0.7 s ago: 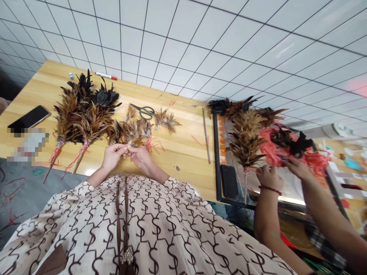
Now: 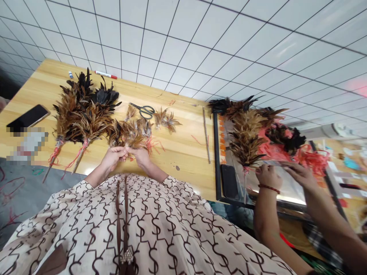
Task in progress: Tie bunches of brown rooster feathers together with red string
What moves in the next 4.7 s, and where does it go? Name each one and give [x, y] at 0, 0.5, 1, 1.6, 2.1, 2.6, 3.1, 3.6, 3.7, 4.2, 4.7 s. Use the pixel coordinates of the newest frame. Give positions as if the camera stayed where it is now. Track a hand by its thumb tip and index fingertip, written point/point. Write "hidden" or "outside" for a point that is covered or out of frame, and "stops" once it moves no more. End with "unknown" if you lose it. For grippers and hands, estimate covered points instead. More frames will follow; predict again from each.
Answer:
small bunch of brown feathers: [135, 138] [132, 138] [129, 140] [125, 136] [126, 136] [127, 136] [129, 136] [135, 139] [134, 139] [131, 137] [132, 140]
piece of red string: hidden hidden hidden [149, 143] [146, 151] [139, 154] [141, 151] [132, 152] [131, 153] [132, 151] [130, 155]
left hand: [130, 151]/[127, 152] [130, 150]/[128, 153] [126, 152]/[124, 156] [121, 145]/[119, 146] [122, 144]/[119, 146] [125, 146]/[121, 148] [128, 146]/[125, 146] [134, 149]/[131, 149] [132, 148]/[129, 149] [129, 147]/[125, 148] [130, 149]/[126, 151]
right hand: [122, 146]/[126, 147] [124, 142]/[131, 149] [132, 135]/[137, 142] [148, 129]/[152, 139] [147, 156]/[144, 158] [144, 160]/[142, 163] [149, 147]/[152, 149] [132, 148]/[135, 151] [132, 149]/[134, 151] [134, 150]/[137, 149] [129, 153]/[133, 156]

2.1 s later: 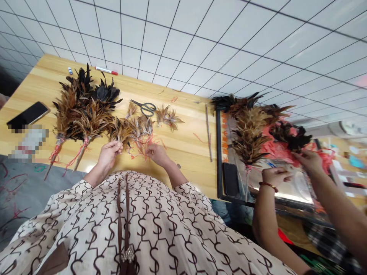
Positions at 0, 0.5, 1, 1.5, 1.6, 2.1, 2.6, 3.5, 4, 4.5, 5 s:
small bunch of brown feathers: [127, 134] [128, 134] [130, 134] [136, 137] [135, 137] [132, 135] [133, 139] [141, 153] [131, 147] [134, 142] [140, 155]
piece of red string: [147, 149] [140, 152] [142, 149] [133, 150] [132, 151] [133, 149] [131, 153] [134, 152] [127, 153] [126, 153] [131, 152]
left hand: [123, 142]/[120, 144] [126, 144]/[122, 146] [129, 144]/[126, 145] [135, 147]/[132, 147] [134, 147]/[130, 147] [130, 146]/[126, 146] [131, 147]/[128, 149] [134, 157]/[133, 160] [125, 154]/[127, 156] [125, 149]/[124, 152] [129, 154]/[128, 156]
right hand: [148, 154]/[145, 156] [145, 158]/[143, 161] [150, 145]/[153, 147] [133, 147]/[136, 149] [133, 147]/[136, 149] [135, 148]/[139, 147] [130, 151]/[134, 154] [132, 149]/[135, 152] [129, 154]/[131, 157] [124, 155]/[129, 159] [129, 149]/[132, 151]

